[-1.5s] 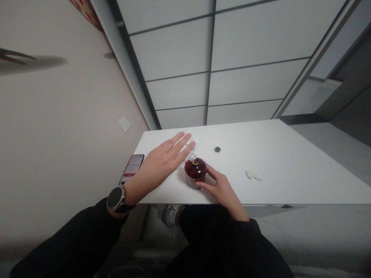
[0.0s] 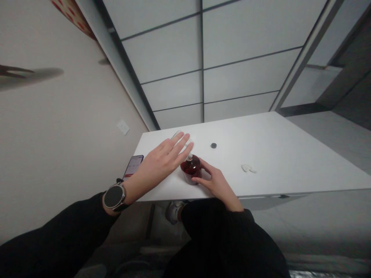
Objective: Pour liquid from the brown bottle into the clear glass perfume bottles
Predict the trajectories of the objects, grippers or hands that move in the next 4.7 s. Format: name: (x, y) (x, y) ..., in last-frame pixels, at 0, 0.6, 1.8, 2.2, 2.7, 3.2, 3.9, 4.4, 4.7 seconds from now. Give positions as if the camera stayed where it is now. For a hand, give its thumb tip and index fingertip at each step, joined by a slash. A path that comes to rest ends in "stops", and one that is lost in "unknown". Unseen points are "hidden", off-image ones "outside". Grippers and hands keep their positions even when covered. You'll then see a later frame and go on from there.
brown bottle: (191, 168) (192, 167) (195, 170) (195, 170) (196, 170) (191, 168) (192, 168) (203, 163) (204, 162)
clear square glass perfume bottle: (180, 141) (178, 140) (181, 142) (182, 141) (183, 142) (180, 144) (167, 141) (179, 145) (184, 150)
left hand: (176, 155)/(191, 145) (179, 156)/(194, 146) (188, 160)/(202, 149) (189, 161)/(204, 151) (190, 162)/(204, 152) (173, 155)/(189, 145) (173, 149)/(160, 131) (185, 152)/(178, 134) (188, 160)/(182, 144)
right hand: (192, 179)/(193, 157) (192, 180)/(194, 156) (194, 183)/(194, 157) (194, 183)/(194, 156) (194, 183)/(194, 156) (195, 183)/(193, 157) (188, 181)/(192, 158) (197, 173)/(204, 154) (198, 172)/(205, 154)

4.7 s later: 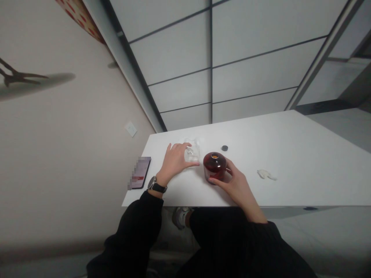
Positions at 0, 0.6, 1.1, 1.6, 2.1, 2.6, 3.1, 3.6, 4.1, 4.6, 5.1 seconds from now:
brown bottle: (215, 167) (218, 166) (224, 163) (231, 160) (235, 162) (235, 162) (230, 169) stops
clear square glass perfume bottle: (192, 153) (202, 162) stops
clear square glass perfume bottle: (183, 164) (183, 164) (183, 164) (198, 163) (188, 181) (209, 184) (199, 186) (195, 187) (194, 187) (193, 188) (190, 188)
left hand: (198, 163)/(191, 147) (184, 173)/(187, 148) (192, 170)/(191, 149) (199, 173)/(192, 144) (189, 188)/(177, 170) (209, 193)/(199, 174) (211, 194)/(201, 174) (210, 195)/(197, 172) (210, 195)/(197, 175) stops
right hand: (209, 178)/(216, 157) (212, 176)/(220, 156) (217, 171)/(229, 153) (222, 168)/(235, 152) (223, 169)/(238, 152) (228, 171)/(237, 152) (234, 177)/(229, 158) (235, 177)/(226, 159) (235, 177)/(223, 159) (237, 177)/(223, 160) (234, 176)/(221, 160)

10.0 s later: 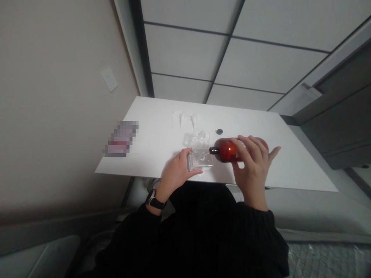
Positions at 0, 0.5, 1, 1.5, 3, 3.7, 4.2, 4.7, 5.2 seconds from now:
clear square glass perfume bottle: (200, 158) (201, 159) (200, 158) (201, 158) (201, 159) (201, 159) (201, 158) (201, 158) (188, 161)
left hand: (200, 172)/(191, 151) (200, 172)/(192, 152) (200, 172)/(192, 151) (201, 172)/(192, 152) (201, 173)/(192, 152) (202, 173)/(192, 152) (201, 173)/(192, 152) (202, 173)/(192, 151) (188, 171)/(180, 150)
right hand: (236, 155)/(230, 140) (235, 155)/(230, 140) (235, 156)/(230, 140) (236, 157)/(230, 141) (237, 155)/(229, 140) (237, 155)/(228, 137) (238, 156)/(229, 137) (236, 155)/(230, 139) (220, 155)/(240, 135)

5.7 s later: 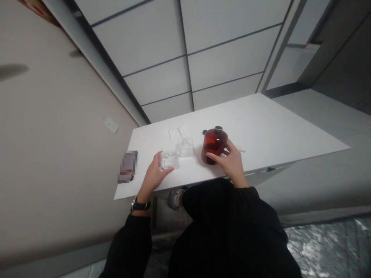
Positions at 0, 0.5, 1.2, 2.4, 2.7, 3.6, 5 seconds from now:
brown bottle: (214, 146) (222, 142) (223, 141) (204, 141) (205, 140) (204, 139) (207, 135)
clear square glass perfume bottle: (185, 148) (185, 148) (185, 148) (192, 154) stops
clear square glass perfume bottle: (170, 159) (172, 149) (179, 150) hidden hidden hidden hidden
left hand: (172, 168)/(163, 151) (175, 156)/(166, 141) (187, 157)/(182, 134) (188, 164)/(177, 138) stops
right hand: (206, 153)/(215, 135) (212, 148)/(223, 132) (214, 147)/(227, 129) (209, 144)/(198, 132) (210, 144)/(196, 133) (209, 141)/(194, 134) (210, 137)/(195, 130)

